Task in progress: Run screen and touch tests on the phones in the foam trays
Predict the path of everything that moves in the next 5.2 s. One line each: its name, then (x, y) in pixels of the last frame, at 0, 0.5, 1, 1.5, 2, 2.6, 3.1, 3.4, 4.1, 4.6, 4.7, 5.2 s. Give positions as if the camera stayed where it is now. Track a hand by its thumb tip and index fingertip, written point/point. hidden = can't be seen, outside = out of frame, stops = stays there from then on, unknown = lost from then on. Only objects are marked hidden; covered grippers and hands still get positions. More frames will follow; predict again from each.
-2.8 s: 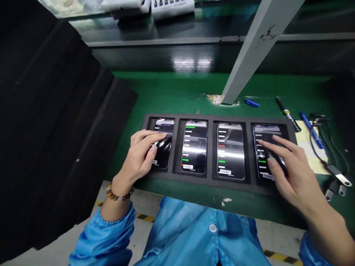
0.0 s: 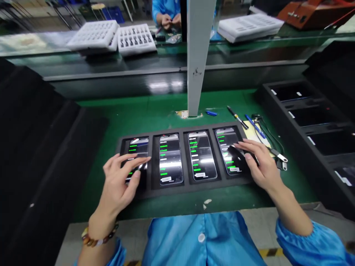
left hand: (138, 170)/(148, 159) (152, 171)/(161, 161) (146, 171)/(156, 163) (123, 175)/(126, 167) (121, 175)/(107, 160) (125, 178)/(107, 159) (134, 178)/(118, 158) (148, 164)/(150, 151) (124, 169)/(131, 158) (127, 154)/(132, 142) (127, 154)/(132, 142) (137, 183)/(145, 143)
right hand: (245, 156)/(237, 145) (253, 163)/(244, 158) (258, 173)/(248, 164) (248, 179)/(236, 170) (229, 187)/(214, 174) (188, 195)/(169, 182) (211, 177)/(200, 163) (220, 154)/(212, 142) (192, 152)/(183, 143) (164, 145)/(158, 140) (165, 145)/(158, 141) (168, 143)/(158, 139)

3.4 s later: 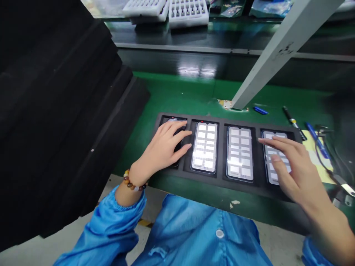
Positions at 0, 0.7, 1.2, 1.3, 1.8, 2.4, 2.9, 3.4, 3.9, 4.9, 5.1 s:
left hand: (186, 145)/(190, 133) (163, 143)/(170, 135) (165, 130)/(171, 120) (166, 130)/(171, 120) (169, 159)/(183, 124) (176, 129)/(176, 131) (163, 147)/(166, 132) (162, 135)/(168, 126) (165, 132)/(172, 120) (154, 170)/(162, 159) (153, 171)/(162, 162)
right hand: (273, 159)/(263, 142) (239, 147)/(228, 134) (205, 131)/(196, 125) (205, 131)/(197, 125) (213, 130)/(201, 123) (216, 130)/(205, 123) (212, 134)/(201, 128) (211, 133)/(201, 127) (206, 132)/(197, 127) (208, 178)/(192, 169) (208, 180)/(192, 172)

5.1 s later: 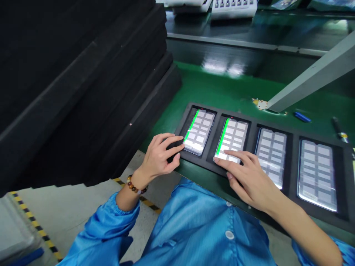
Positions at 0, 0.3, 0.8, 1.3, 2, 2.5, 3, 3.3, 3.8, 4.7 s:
left hand: (177, 153)/(186, 147) (179, 154)/(188, 149) (189, 159)/(202, 154) (196, 139)/(209, 134) (198, 120)/(208, 112) (196, 119)/(203, 111) (197, 120)/(204, 111) (197, 119)/(204, 110) (196, 118)/(204, 111) (196, 125)/(205, 119)
right hand: (231, 173)/(216, 162) (238, 176)/(223, 163) (252, 181)/(238, 166) (251, 155)/(241, 142) (243, 132)/(233, 120) (251, 134)/(243, 120) (239, 166)/(233, 148) (232, 183)/(227, 161) (234, 182)/(231, 161) (242, 141)/(233, 127)

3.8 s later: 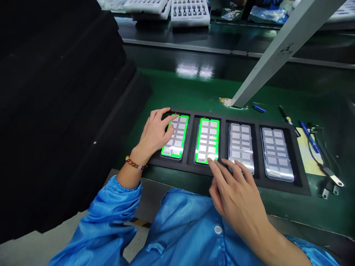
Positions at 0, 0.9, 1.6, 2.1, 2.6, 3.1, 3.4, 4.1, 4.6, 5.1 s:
left hand: (171, 124)/(178, 116) (172, 131)/(180, 123) (164, 160)/(175, 156) (167, 156)/(173, 146) (162, 151)/(168, 144) (164, 146)/(170, 139) (177, 145)/(184, 137) (171, 139)/(178, 131) (171, 139)/(178, 131) (168, 134)/(175, 127)
right hand: (214, 180)/(208, 160) (216, 139)/(206, 127) (218, 176)/(203, 162) (210, 166)/(197, 153) (220, 159)/(208, 148) (225, 153)/(214, 144) (211, 147)/(200, 138) (218, 142)/(208, 134) (216, 141)/(207, 132) (214, 135)/(204, 127)

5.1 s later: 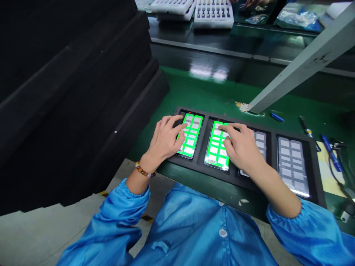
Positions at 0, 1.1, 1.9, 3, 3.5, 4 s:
left hand: (182, 131)/(188, 125) (184, 129)/(187, 119) (178, 125)/(183, 120) (177, 122)/(181, 118) stops
right hand: (228, 138)/(218, 129) (233, 157)/(223, 143) (254, 147)/(245, 135) (278, 184)/(268, 167) (276, 145)/(266, 132) (267, 141)/(256, 129)

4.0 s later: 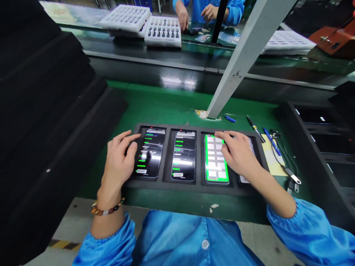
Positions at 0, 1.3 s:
right hand: (223, 144)/(213, 134) (232, 182)/(219, 165)

